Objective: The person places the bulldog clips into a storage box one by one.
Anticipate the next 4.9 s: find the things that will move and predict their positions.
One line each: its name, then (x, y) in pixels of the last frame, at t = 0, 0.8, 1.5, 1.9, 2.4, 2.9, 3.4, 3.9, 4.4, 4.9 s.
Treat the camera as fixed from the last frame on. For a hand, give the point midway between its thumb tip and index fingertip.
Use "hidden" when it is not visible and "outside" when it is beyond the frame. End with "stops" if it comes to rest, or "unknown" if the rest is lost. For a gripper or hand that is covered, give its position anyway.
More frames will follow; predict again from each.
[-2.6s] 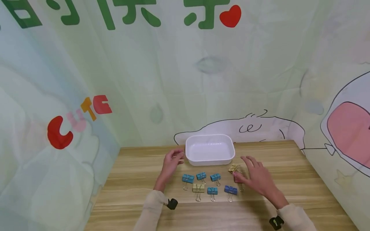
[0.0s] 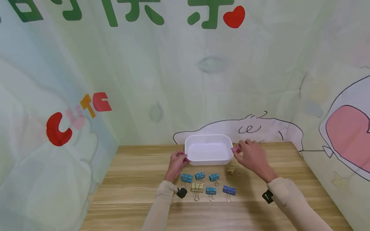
pink bulldog clip: (236, 150) (218, 143) (210, 156) stops
yellow bulldog clip: (232, 170) (232, 170) (232, 170) (232, 170) (232, 170) (232, 168) (231, 168) (235, 166) (243, 154) (235, 143)
right hand: (229, 150) (211, 142) (214, 141) (219, 147) (223, 162) (223, 168) (223, 168) (228, 166) (235, 154) (227, 144)

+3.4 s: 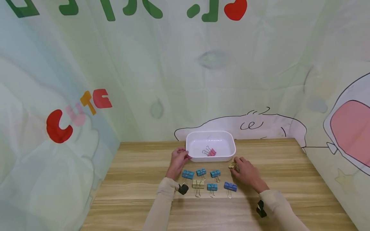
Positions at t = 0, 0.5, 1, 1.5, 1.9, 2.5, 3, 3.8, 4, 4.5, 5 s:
yellow bulldog clip: (232, 165) (236, 163) (244, 151) (236, 140) (231, 138) (227, 139) (220, 147) stops
right hand: (224, 165) (229, 163) (236, 151) (228, 140) (223, 139) (218, 139) (218, 139) (216, 152) (216, 158) (216, 174) (216, 185)

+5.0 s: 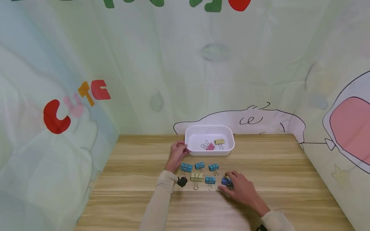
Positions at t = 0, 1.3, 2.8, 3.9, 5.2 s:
dark blue bulldog clip: (227, 182) (228, 179) (223, 132) (220, 148) (220, 148)
right hand: (214, 179) (217, 178) (214, 132) (210, 129) (200, 163)

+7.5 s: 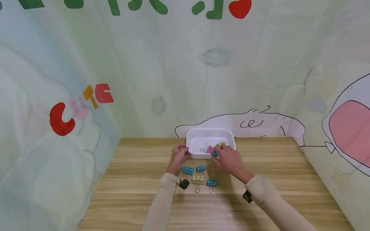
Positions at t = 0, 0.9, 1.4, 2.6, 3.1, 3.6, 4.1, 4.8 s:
teal bulldog clip: (214, 154) (217, 137) (218, 137) (214, 137) stops
right hand: (206, 154) (208, 138) (208, 136) (207, 141) (209, 153) (209, 171) (207, 182) (207, 184)

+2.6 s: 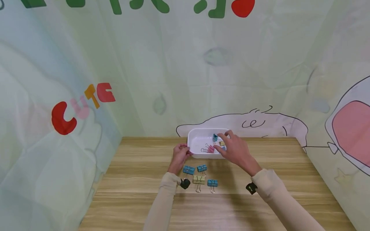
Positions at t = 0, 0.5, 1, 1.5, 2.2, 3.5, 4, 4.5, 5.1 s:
teal bulldog clip: (213, 183) (213, 183) (213, 183) (213, 183) (213, 184) (215, 163) (210, 142) (205, 133) (204, 133)
right hand: (209, 141) (211, 153) (210, 171) (208, 182) (209, 184) (211, 164) (205, 144) (200, 135) (199, 136)

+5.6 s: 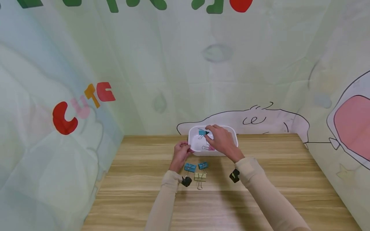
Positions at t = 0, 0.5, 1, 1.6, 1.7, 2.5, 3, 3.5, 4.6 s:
teal bulldog clip: (203, 133) (202, 147) stops
teal bulldog clip: (203, 165) (203, 165) (203, 165) (203, 165) (203, 165) (203, 165) (205, 165) (205, 159) (215, 132)
right hand: (197, 133) (198, 138) (196, 155) (197, 165) (197, 166) (196, 166) (198, 166) (198, 160) (208, 134)

